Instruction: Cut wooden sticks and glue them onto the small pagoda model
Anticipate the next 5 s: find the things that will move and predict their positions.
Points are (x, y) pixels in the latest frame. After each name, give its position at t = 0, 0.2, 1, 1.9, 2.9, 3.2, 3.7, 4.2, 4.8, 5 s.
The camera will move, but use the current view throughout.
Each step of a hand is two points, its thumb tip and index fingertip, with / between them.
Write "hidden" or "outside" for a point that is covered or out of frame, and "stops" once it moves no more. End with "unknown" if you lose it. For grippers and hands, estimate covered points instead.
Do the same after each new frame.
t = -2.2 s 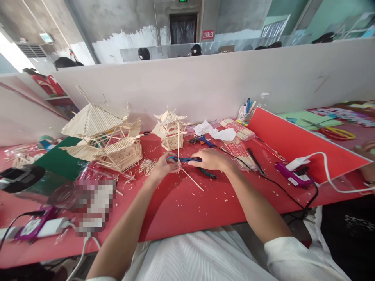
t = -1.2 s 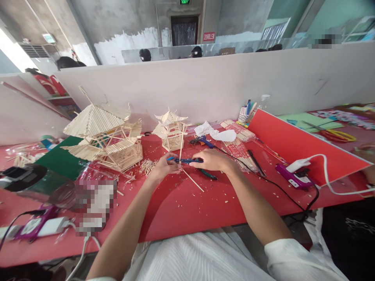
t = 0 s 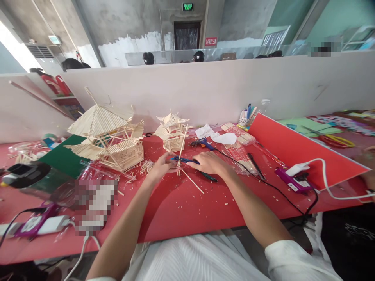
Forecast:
left hand: (179, 165)/(176, 157) (182, 166)/(176, 157) (181, 169)/(177, 160) (182, 168)/(177, 160) (180, 167)/(176, 159) (175, 170)/(176, 168) (171, 166)/(176, 162) (178, 166)/(182, 156) stops
right hand: (187, 163)/(197, 166) (187, 163)/(197, 167) (186, 165)/(195, 168) (186, 165)/(195, 168) (186, 164)/(195, 167) (190, 157)/(197, 161) (188, 160)/(195, 163) (185, 164)/(194, 166) (182, 163)/(190, 163) (183, 163)/(192, 163)

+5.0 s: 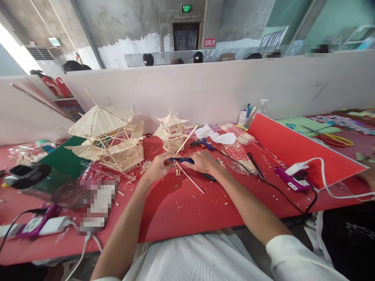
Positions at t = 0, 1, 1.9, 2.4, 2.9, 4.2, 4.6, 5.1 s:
dark blue cutting pliers: (185, 160) (211, 156) (214, 153) stops
thin wooden stick: (186, 140) (180, 156) (180, 156) (184, 152) (191, 147) (184, 148) stops
left hand: (177, 164)/(181, 159) (174, 168)/(177, 170) (176, 175)/(178, 173) (179, 169)/(181, 164) (181, 171)/(185, 167) (186, 167)/(180, 163) stops
right hand: (183, 163)/(191, 163) (207, 153)/(207, 150) (186, 163)/(187, 164) (184, 160)/(185, 165) (185, 151)/(186, 153) (181, 162)/(181, 160) stops

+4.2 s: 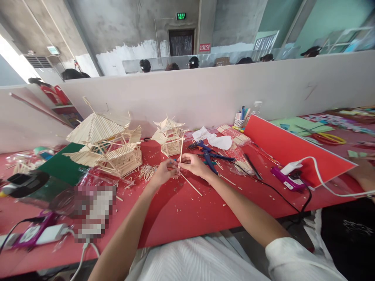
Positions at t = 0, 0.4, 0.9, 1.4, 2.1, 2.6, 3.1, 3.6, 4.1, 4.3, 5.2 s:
dark blue cutting pliers: (210, 155) (210, 155) (210, 155) (210, 155) (210, 155) (210, 155) (210, 155) (210, 157) (211, 154) (207, 150) (188, 166)
right hand: (178, 165)/(179, 163) (178, 166)/(179, 164) (177, 167)/(178, 164) (177, 166)/(178, 164) (177, 165)/(178, 163) (177, 166)/(178, 163) (177, 166)/(177, 163) (203, 167)/(208, 156) (213, 159)/(213, 152) (206, 157)/(204, 150) (191, 171)/(186, 168)

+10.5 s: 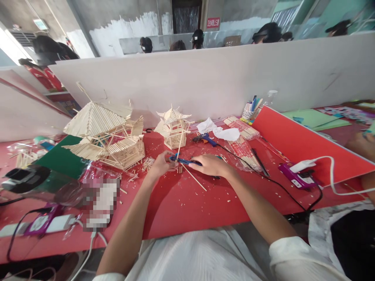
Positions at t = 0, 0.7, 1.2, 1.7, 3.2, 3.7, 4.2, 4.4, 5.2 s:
left hand: (181, 165)/(175, 157) (180, 165)/(174, 157) (181, 163)/(175, 156) (180, 162)/(176, 156) (178, 163)/(177, 156) (175, 166)/(176, 167) (180, 165)/(185, 153) (184, 165)/(187, 156) (177, 161)/(181, 152)
right hand: (189, 165)/(192, 167) (188, 165)/(192, 168) (189, 164)/(194, 165) (190, 164)/(195, 165) (191, 163)/(198, 165) (198, 163)/(200, 162) (197, 163)/(199, 162) (195, 164)/(197, 161) (188, 161)/(194, 160)

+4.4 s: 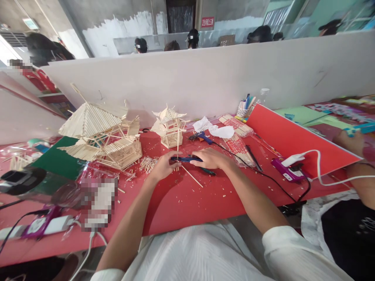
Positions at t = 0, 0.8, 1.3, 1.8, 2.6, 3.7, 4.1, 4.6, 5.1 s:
dark blue cutting pliers: (187, 159) (183, 156) (202, 150) (210, 152) stops
thin wooden stick: (178, 143) (172, 141) (175, 148) (175, 148) (187, 146) (185, 148) stops
left hand: (181, 163)/(183, 154) (173, 160)/(177, 151) (172, 161)/(178, 159) (170, 164)/(176, 163) (175, 166)/(183, 158) (180, 162)/(183, 154) (179, 160)/(182, 155) (178, 160)/(181, 161) (177, 160)/(179, 161)
right hand: (191, 162)/(193, 159) (184, 159)/(191, 159) (202, 154)/(207, 150) (206, 156)/(212, 150) (190, 156)/(181, 152) (180, 158)/(179, 158) (182, 157)/(181, 158) stops

